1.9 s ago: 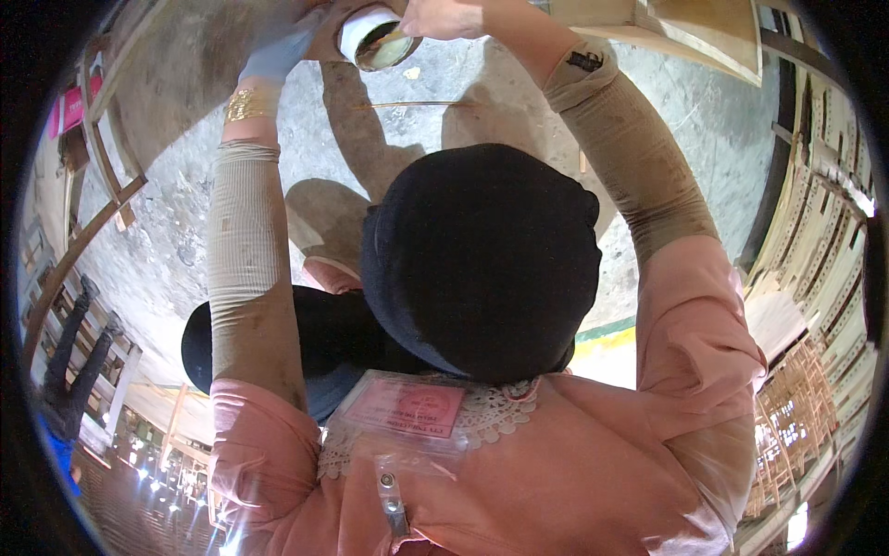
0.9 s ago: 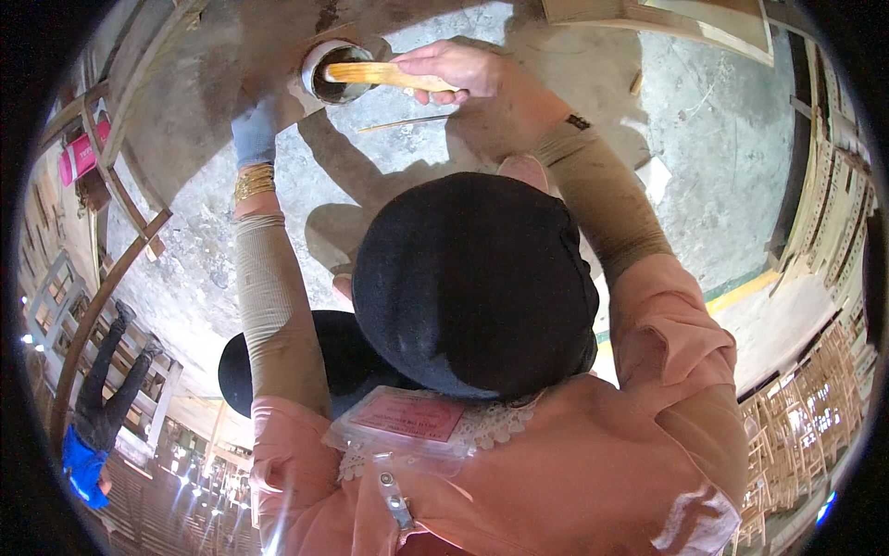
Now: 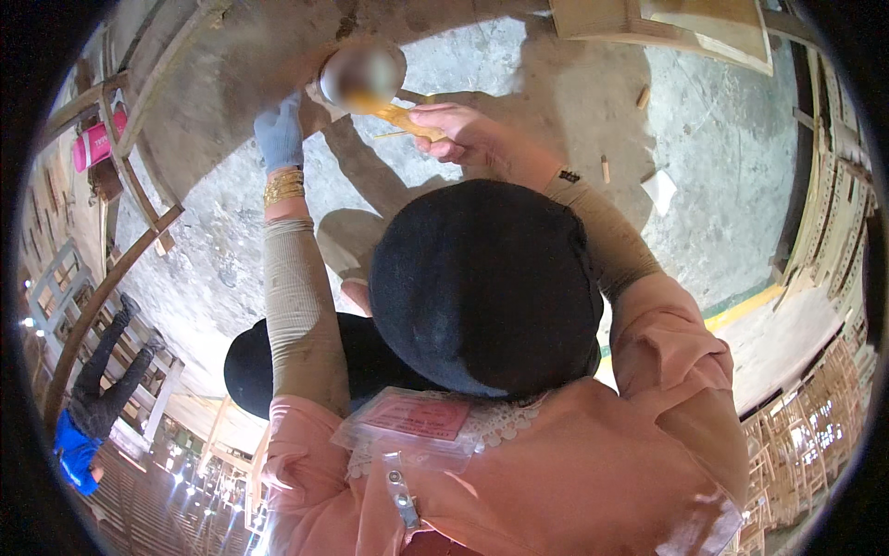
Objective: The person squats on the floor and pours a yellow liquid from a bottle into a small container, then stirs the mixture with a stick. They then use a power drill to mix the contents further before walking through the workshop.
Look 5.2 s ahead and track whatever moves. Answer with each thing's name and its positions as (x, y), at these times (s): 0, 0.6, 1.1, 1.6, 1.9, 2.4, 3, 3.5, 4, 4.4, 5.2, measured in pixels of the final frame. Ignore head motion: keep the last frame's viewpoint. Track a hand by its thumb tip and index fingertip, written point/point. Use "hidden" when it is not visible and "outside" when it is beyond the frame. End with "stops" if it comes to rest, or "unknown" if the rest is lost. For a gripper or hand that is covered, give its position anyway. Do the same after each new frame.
flat wooden spatula: (399, 118) (506, 45) (771, 41) (790, 54) (804, 91) (723, 25) (699, 24) (700, 8) (670, 18) (715, 60) hidden
left hand: (295, 89)/(292, 105) (288, 122)/(291, 130) (232, 9)/(226, 5) outside outside outside outside outside outside outside outside
right hand: (413, 114)/(403, 127) (554, 62)/(516, 60) (787, 32)/(760, 16) (813, 85)/(788, 59) (830, 133)/(806, 106) (752, 46)/(725, 39) (723, 35)/(691, 16) (727, 35)/(690, 3) (698, 49)/(659, 25) (741, 110)/(711, 81) unknown

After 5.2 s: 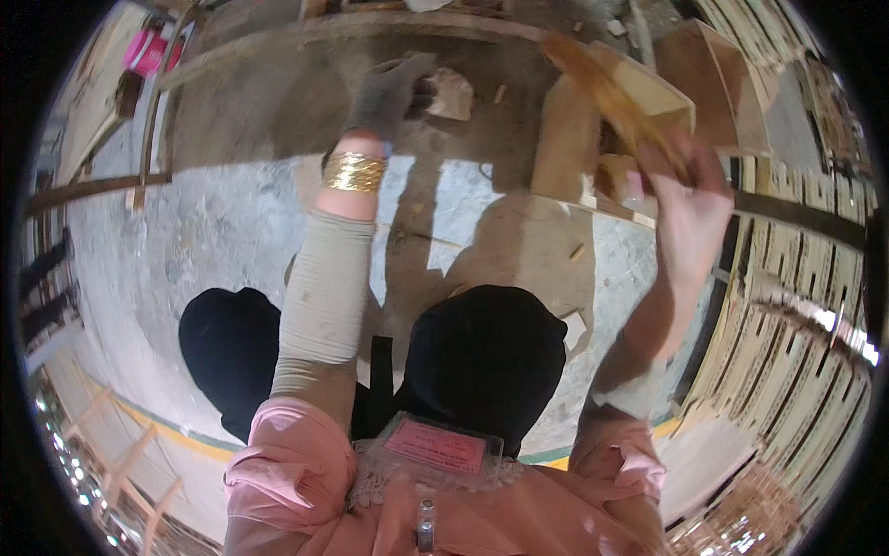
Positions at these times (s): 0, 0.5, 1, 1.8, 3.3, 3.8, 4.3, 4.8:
thin stirring stick: (424, 238) (424, 238) (424, 238) (458, 222) (556, 275) (482, 184) (470, 193) (467, 198)
plastic bottle of yellow liquid: hidden hidden hidden hidden outside (412, 101) (417, 103) (420, 103)
left hand: (425, 64)/(436, 72) (259, 213)/(267, 217) (314, 189)/(304, 181) (419, 4)/outside outside (413, 124)/(427, 105) (405, 117)/(419, 99) (410, 102)/(427, 91)
right hand: (648, 150)/(661, 132) outside (454, 247)/(461, 238) (475, 261)/(477, 260) (537, 305)/(530, 321) (465, 231)/(464, 223) (463, 236)/(461, 227) (464, 245)/(461, 232)

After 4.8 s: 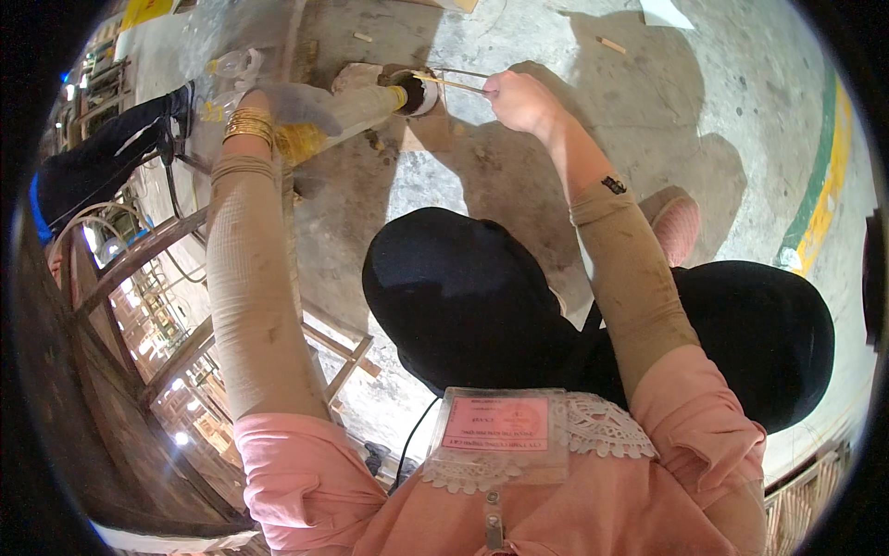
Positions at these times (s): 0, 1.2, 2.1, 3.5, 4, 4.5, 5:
plastic bottle of yellow liquid: (338, 120) (335, 110) (327, 112) (321, 109) (323, 105) stops
left hand: (327, 132)/(333, 111) (328, 118)/(316, 112) (313, 120)/(299, 113) (302, 105)/(295, 106) (308, 107)/(295, 96) (315, 100)/(300, 83) (320, 101)/(300, 85)

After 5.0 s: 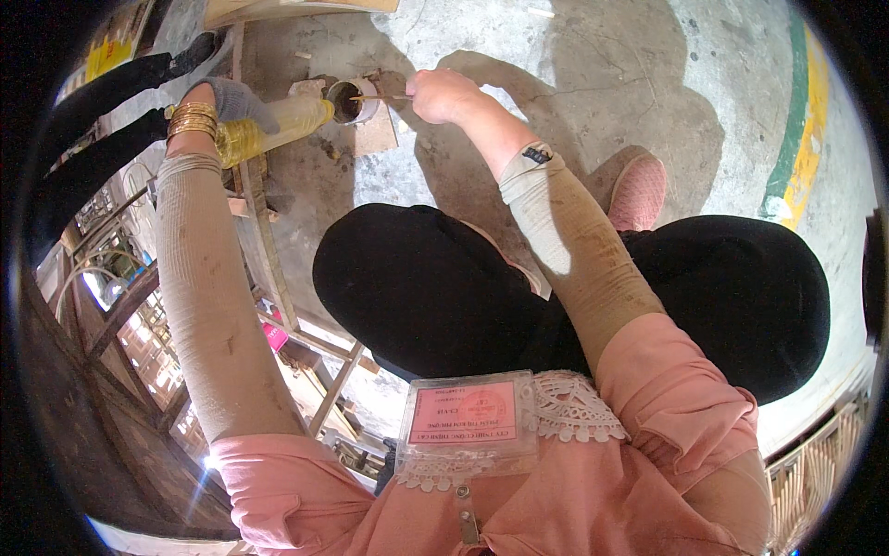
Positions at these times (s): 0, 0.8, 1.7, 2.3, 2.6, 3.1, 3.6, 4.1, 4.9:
left hand: (264, 128)/(248, 115) (264, 126)/(249, 115) (267, 123)/(252, 120) (271, 116)/(256, 111) (267, 117)/(254, 111) (270, 119)/(257, 113) (271, 127)/(263, 135) (254, 143)/(263, 139) (264, 139)/(254, 134)

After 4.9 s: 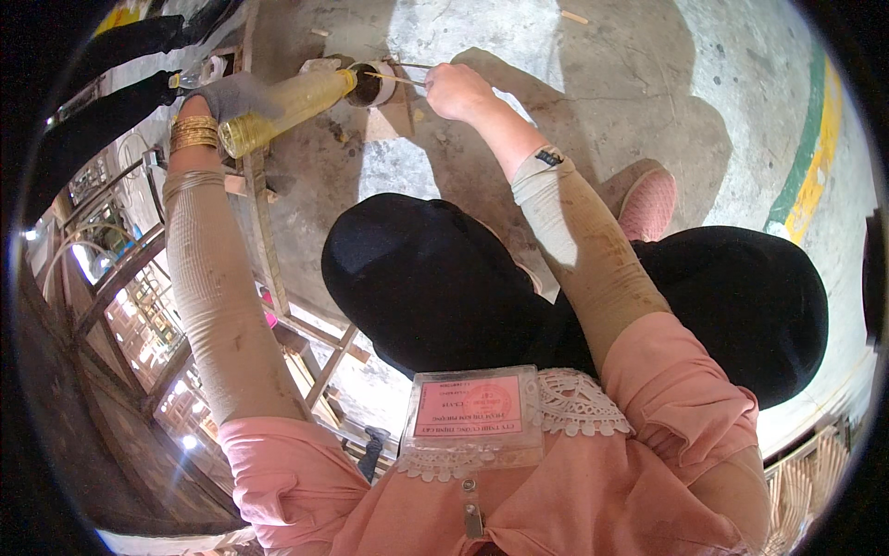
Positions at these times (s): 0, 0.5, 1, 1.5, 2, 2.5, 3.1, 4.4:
plastic bottle of yellow liquid: (288, 110) (284, 120) (298, 131) (321, 152) (312, 143) (316, 145) (281, 143) (187, 86)
left hand: (272, 118)/(261, 111) (271, 129)/(261, 115) (289, 147)/(285, 139) (323, 179)/(316, 156) (315, 170)/(305, 142) (328, 174)/(320, 152) (322, 166)/(302, 142) (225, 66)/(208, 84)
right hand: (436, 91)/(432, 88) (433, 94)/(433, 92) (434, 92)/(430, 93) (417, 100)/(412, 104) (414, 99)/(412, 102) (412, 103)/(412, 107) (431, 97)/(428, 97) (421, 95)/(421, 95)

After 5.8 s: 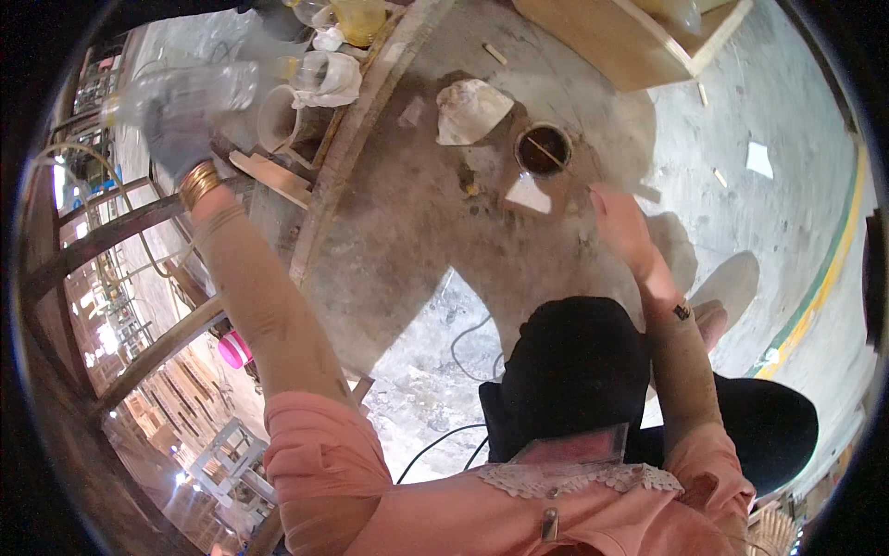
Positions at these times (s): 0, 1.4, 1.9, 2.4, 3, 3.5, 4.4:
thin stirring stick: (553, 157) (570, 170) (570, 171) (571, 175) (573, 171) (574, 169) (553, 165)
clear plastic bottle with yellow neck ring: (187, 93) (465, 166) (470, 164) (471, 160) (482, 164) (483, 164) (475, 196)
left hand: (161, 99)/(173, 80) (482, 183)/(478, 142) (481, 180)/(479, 144) (484, 174)/(481, 143) (499, 171)/(486, 146) (499, 171)/(494, 142) (497, 197)/(483, 155)
right hand: (595, 195)/(591, 193) (608, 210)/(603, 211) (608, 215)/(602, 208) (611, 213)/(603, 214) (609, 211)/(602, 211) (612, 209)/(605, 206) (599, 208)/(594, 208)

